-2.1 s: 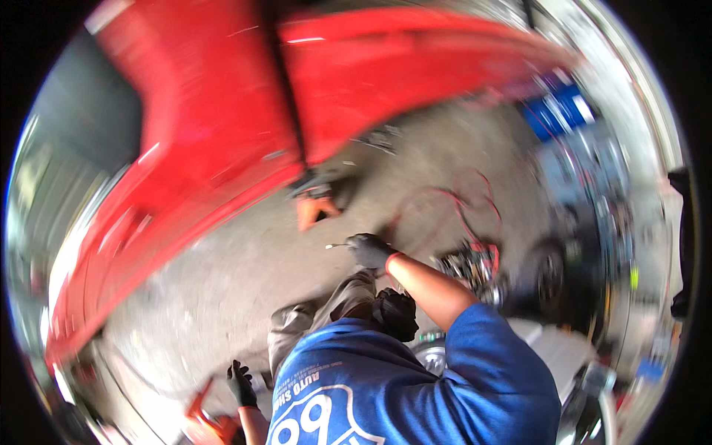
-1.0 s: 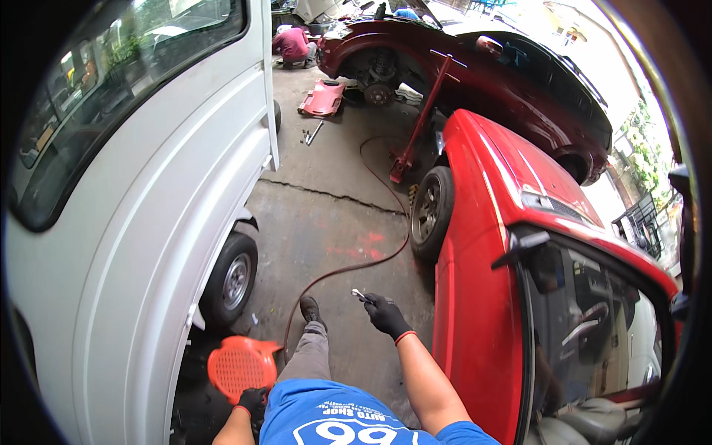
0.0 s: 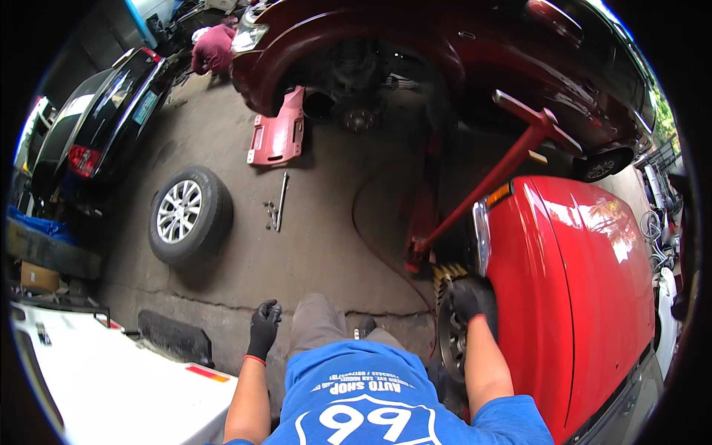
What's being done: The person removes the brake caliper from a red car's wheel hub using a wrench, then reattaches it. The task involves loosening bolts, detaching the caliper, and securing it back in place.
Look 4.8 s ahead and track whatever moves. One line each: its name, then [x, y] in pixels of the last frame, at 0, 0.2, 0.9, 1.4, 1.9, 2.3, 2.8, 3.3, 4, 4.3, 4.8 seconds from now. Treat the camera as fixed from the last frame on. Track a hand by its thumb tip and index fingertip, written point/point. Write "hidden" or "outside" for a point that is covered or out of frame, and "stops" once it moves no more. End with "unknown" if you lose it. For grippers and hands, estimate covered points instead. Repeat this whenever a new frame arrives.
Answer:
silver combination wrench: [436, 294] [415, 185] [419, 138] [425, 134] [403, 109] [397, 108] [390, 107] [394, 108] [398, 110] [397, 105] [394, 101]
left hand: [278, 308]/[277, 304] [274, 217]/[271, 219] [350, 172]/[349, 173] [351, 169]/[351, 167] [367, 90]/[364, 88] [366, 84]/[365, 81] [351, 83]/[352, 79] stops
right hand: [453, 299]/[446, 280] [420, 194]/[417, 191] [418, 141]/[418, 142] [425, 139]/[424, 133] [403, 114]/[402, 109] [397, 119]/[394, 116] [385, 110]/[381, 108] [384, 112]/[378, 107] [407, 89]/[407, 88] [398, 108]/[398, 106] [393, 108]/[393, 106]

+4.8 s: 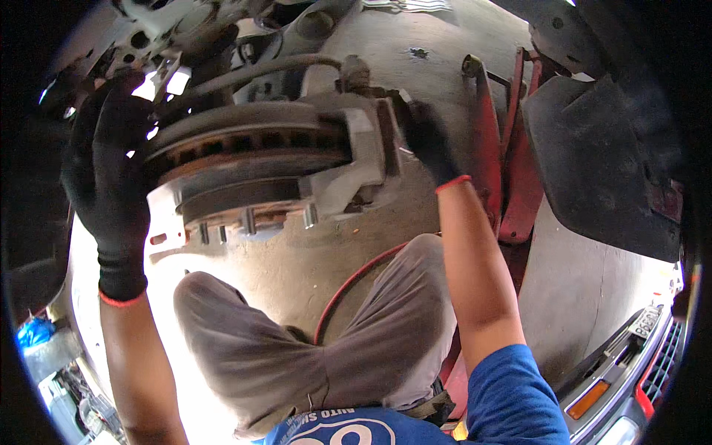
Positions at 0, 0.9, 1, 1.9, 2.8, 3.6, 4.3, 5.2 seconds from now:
left hand: [122, 127]/[130, 84] [138, 87]/[150, 100] [134, 90]/[144, 102] [132, 89]/[130, 89] [139, 96]/[150, 75] [141, 98]/[152, 83] stops
right hand: [397, 113]/[396, 99] [396, 98]/[395, 87] [398, 94]/[397, 83] [414, 85]/[410, 79] [364, 109]/[353, 108] [365, 111]/[352, 110] [359, 114]/[347, 111] [356, 114]/[344, 114]

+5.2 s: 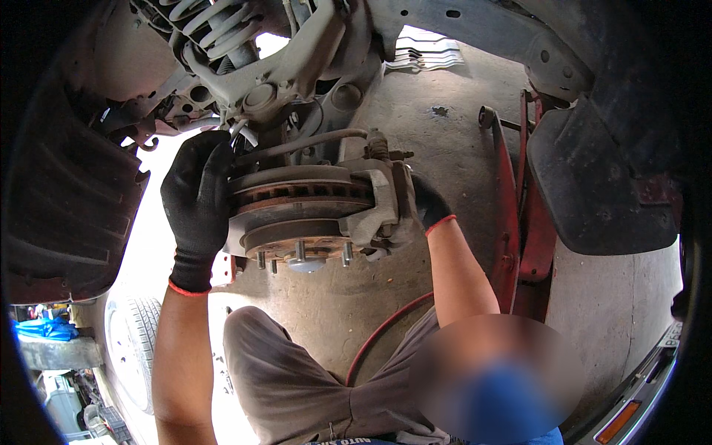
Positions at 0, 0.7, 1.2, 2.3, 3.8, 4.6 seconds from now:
silver combination wrench: hidden hidden hidden hidden [420, 278] [395, 269]
small caliper bolt: hidden hidden hidden [367, 271] [330, 257] [330, 257]
left hand: [221, 152]/[225, 137] [222, 153]/[228, 142] [222, 153]/[229, 143] [238, 144]/[238, 134] [241, 145]/[250, 121] [253, 140]/[250, 137]
right hand: [386, 173]/[375, 174] [388, 176]/[377, 174] [386, 178]/[378, 176] [368, 271]/[377, 269] [429, 309]/[429, 296] [393, 293]/[387, 293]

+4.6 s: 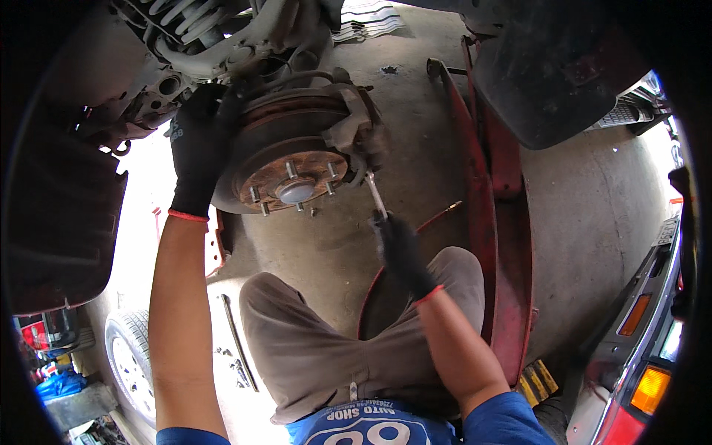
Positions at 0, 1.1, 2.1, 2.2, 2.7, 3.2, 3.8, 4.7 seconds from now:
silver combination wrench: [377, 197] [387, 172] [403, 194] [408, 178] [404, 173] [419, 131] [384, 215] [395, 233]
grey metal brake caliper: [366, 125] [366, 125] [366, 125] [366, 125] [366, 125] [378, 119] [374, 119] [382, 49]
right hand: [381, 218]/[375, 223] [413, 179]/[417, 180] [412, 203]/[400, 218] [419, 184]/[409, 199] [412, 167]/[412, 178] [411, 143]/[403, 149] [404, 212]/[403, 208] [414, 40]/[424, 31]

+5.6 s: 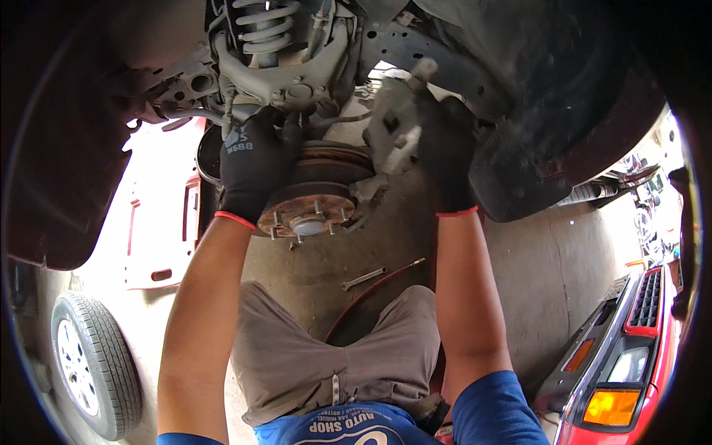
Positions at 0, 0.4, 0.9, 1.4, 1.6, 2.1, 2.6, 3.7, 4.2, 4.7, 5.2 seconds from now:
grey metal brake caliper: [398, 122] [417, 134] [390, 117] [394, 113] [409, 118] [411, 156] [404, 128] [400, 136] [345, 134] [317, 107] [284, 105]
left hand: [296, 120]/[281, 122] [296, 119]/[283, 123] [286, 125]/[275, 120] [280, 119]/[272, 120] [280, 118]/[269, 119] [287, 122]/[273, 123] [272, 118]/[267, 123] [235, 127]/[242, 114] [282, 113]/[278, 71] [350, 120]/[357, 63] [339, 128]/[330, 56]
right hand: [417, 102]/[422, 98] [451, 131]/[450, 110] [389, 94]/[404, 95] [374, 99]/[408, 92] [398, 102]/[428, 91] [436, 163]/[441, 141] [429, 130]/[433, 106] [428, 129]/[433, 118] [392, 112]/[384, 104] [372, 217]/[399, 201] [332, 226]/[372, 203]

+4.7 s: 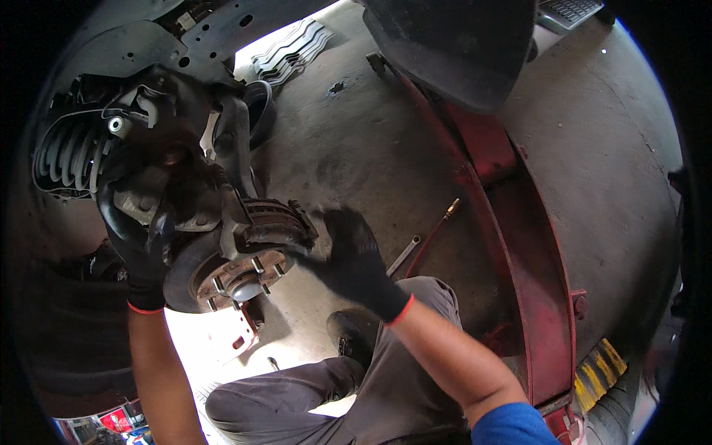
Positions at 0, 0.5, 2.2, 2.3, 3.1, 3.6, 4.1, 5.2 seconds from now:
silver combination wrench: [403, 256] [403, 256] [403, 256] [403, 256] [393, 278] [331, 217] [383, 219] hidden
grey metal brake caliper: [167, 195] [157, 206] [158, 208] [159, 210] [149, 211] [168, 191] stops
left hand: [160, 208]/[117, 171] [155, 229]/[101, 198] [156, 220]/[102, 188] [157, 224]/[105, 192] [159, 230]/[127, 203] [175, 199]/[123, 164] [197, 195]/[126, 153] [200, 188]/[125, 151]
right hand: [287, 245]/[312, 199] [276, 267]/[297, 217] [313, 252]/[316, 212] [377, 248]/[374, 222] [404, 267]/[402, 265] [362, 235]/[366, 213] [398, 233]/[406, 229] [285, 243]/[289, 210]

